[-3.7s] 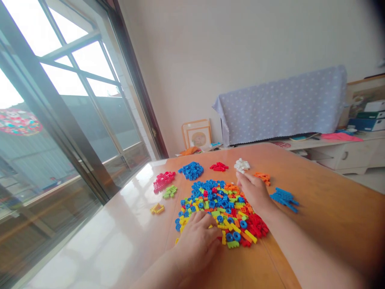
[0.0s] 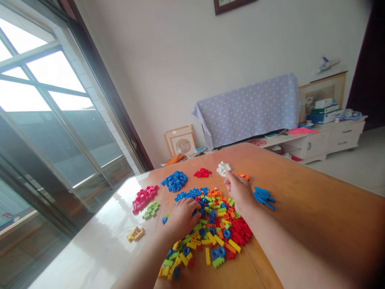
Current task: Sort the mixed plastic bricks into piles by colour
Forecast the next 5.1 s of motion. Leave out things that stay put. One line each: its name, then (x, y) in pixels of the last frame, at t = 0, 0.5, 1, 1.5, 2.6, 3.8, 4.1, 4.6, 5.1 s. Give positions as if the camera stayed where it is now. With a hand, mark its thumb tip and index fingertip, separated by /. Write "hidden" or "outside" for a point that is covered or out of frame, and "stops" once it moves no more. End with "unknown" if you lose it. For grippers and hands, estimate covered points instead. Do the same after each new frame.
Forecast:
small orange brick: hidden hidden hidden hidden hidden (192, 209) (206, 192) (232, 170) (240, 178)
left hand: (200, 215)/(202, 211) (180, 203)/(181, 198) (172, 203)/(173, 200) (172, 204)/(173, 204) (176, 216)/(180, 214) (189, 206)/(194, 214) (189, 207)/(190, 211) (179, 209)/(182, 212) (176, 208)/(178, 213)
right hand: (227, 172)/(229, 184) (200, 200)/(207, 212) (175, 277)/(181, 274) (199, 220)/(203, 222) (205, 203)/(209, 211) (195, 214)/(194, 212) (206, 195)/(206, 193) (232, 173)/(234, 171) (239, 177)/(243, 177)

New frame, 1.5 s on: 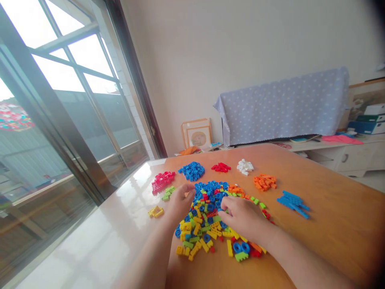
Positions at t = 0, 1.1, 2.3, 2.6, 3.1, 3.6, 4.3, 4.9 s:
small orange brick: hidden hidden (219, 198) (232, 185) (261, 167) (266, 178) hidden hidden
left hand: (195, 191)/(196, 191) (197, 203)/(201, 201) (217, 195)/(220, 204) (216, 196)/(215, 200) (204, 196)/(205, 200) (200, 195)/(201, 200) (194, 202)/(199, 203) (204, 216)/(208, 217)
right hand: (223, 210)/(227, 213) (231, 195)/(233, 204) (221, 204)/(220, 202) (233, 188)/(231, 185) (261, 171)/(261, 169) (266, 176)/(269, 177) (232, 180)/(230, 182) (226, 211)/(219, 210)

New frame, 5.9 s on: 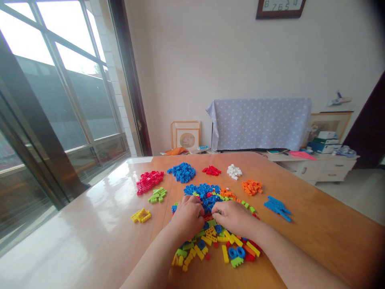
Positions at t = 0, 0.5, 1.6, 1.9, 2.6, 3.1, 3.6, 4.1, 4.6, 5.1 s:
small red brick: (208, 218) (209, 219) (220, 177) (217, 177) stops
small pink brick: hidden hidden (196, 199) (196, 199) (196, 199) (196, 199) (196, 199) (193, 198) (189, 196) (186, 194)
left hand: (199, 218)/(204, 220) (199, 221)/(204, 219) (189, 204)/(192, 202) (189, 204)/(191, 202) (188, 205)/(190, 203) (185, 205)/(189, 201) (188, 209)/(194, 200) (192, 208)/(197, 202) (189, 205)/(192, 203) (182, 197)/(188, 190)
right hand: (217, 215)/(215, 217) (216, 219)/(213, 218) (221, 179)/(222, 181) (217, 180)/(219, 182) (212, 179)/(218, 183) (212, 193)/(211, 195) (217, 210)/(215, 213) (211, 201)/(210, 200) (209, 198)/(208, 199) (197, 203)/(194, 199)

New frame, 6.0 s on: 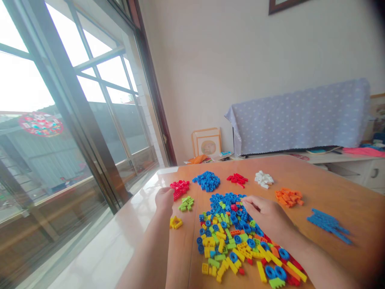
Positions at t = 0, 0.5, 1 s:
small pink brick: (182, 194) (171, 192) hidden
left hand: (174, 191)/(172, 190) (170, 196)/(171, 193) (190, 191)/(190, 189)
right hand: (246, 204)/(244, 208) (248, 201)/(246, 206) (255, 196)/(251, 197)

